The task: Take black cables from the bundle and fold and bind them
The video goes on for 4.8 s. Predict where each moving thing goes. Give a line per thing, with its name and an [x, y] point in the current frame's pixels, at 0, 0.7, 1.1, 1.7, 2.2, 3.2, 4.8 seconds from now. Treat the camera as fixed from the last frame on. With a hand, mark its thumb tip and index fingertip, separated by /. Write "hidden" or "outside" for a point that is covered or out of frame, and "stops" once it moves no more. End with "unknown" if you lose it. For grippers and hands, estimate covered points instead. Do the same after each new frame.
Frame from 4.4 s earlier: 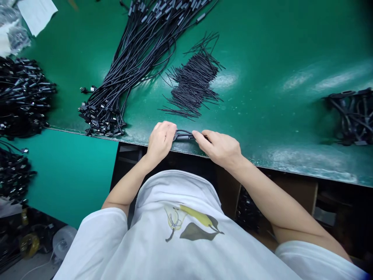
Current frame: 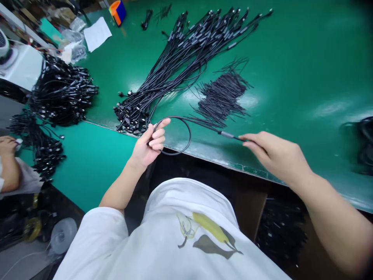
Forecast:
black cable: [185, 126] [179, 131] [202, 147] [203, 150] [211, 161] [221, 160] [220, 145]
left hand: [160, 124]/[170, 125] [150, 127]/[157, 129] [204, 154]/[204, 159] [205, 163]/[198, 161] [213, 171]/[213, 168] [224, 157]/[225, 164] [213, 150]/[220, 147]
right hand: [241, 145]/[238, 139] [247, 148]/[248, 150] [206, 149]/[209, 151] [218, 140]/[211, 149] [214, 138]/[213, 142] [238, 129]/[229, 137] [218, 155]/[211, 154]

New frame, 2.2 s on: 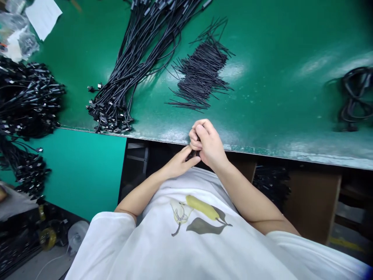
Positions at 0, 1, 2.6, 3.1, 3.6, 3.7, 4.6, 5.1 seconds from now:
black cable: [196, 148] [205, 146] [204, 128] hidden hidden hidden [217, 123] [199, 112]
left hand: [200, 157]/[201, 153] [207, 141]/[211, 148] [198, 136]/[204, 130] [196, 144]/[205, 141] [195, 146]/[203, 147] [196, 145]/[201, 148] [210, 126]/[210, 121] [200, 121]/[209, 106]
right hand: [194, 123]/[195, 128] [215, 109]/[209, 119] [202, 140]/[196, 140] [207, 150]/[187, 151] [197, 150]/[202, 154] [201, 146]/[206, 150] [225, 116]/[218, 127] [206, 119]/[200, 122]

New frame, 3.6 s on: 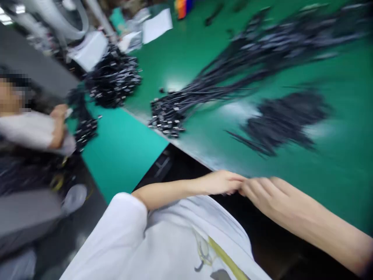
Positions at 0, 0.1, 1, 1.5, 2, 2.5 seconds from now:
black cable: hidden hidden [286, 178] [272, 157] [265, 167] [241, 178]
left hand: [244, 186]/[254, 193] [248, 187]/[253, 194] [275, 176]/[273, 170] [264, 165]/[289, 156] [244, 195]/[250, 204] [240, 158]/[243, 166]
right hand: [248, 193]/[250, 199] [257, 192]/[259, 199] [309, 178]/[287, 184] [279, 168]/[265, 167] [278, 182]/[263, 183] [269, 187]/[247, 183]

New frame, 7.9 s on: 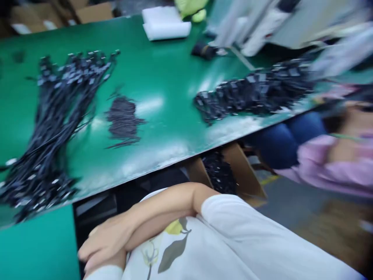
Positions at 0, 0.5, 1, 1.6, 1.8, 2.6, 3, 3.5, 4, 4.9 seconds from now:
black cable: hidden hidden [21, 113] outside outside [114, 171] [127, 169] [87, 168] [121, 180] [141, 182]

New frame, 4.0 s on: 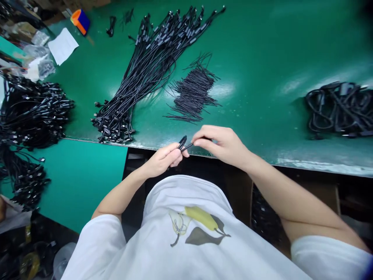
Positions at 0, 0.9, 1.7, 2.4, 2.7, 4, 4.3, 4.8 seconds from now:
black cable: [182, 146] [192, 158] [196, 159] [185, 138] [191, 140] [183, 142] [180, 148] [192, 155]
black twist tie: hidden hidden hidden [220, 108] [216, 135] hidden hidden hidden
left hand: [184, 149]/[186, 156] [200, 172]/[194, 159] [200, 156]/[198, 166] [185, 140]/[186, 148] [191, 140]/[194, 137] [180, 145]/[186, 138] [180, 149]/[186, 152] unknown
right hand: [193, 142]/[190, 143] [191, 137]/[192, 140] [205, 125]/[201, 141] [228, 109]/[230, 110] [217, 136]/[214, 132] unknown

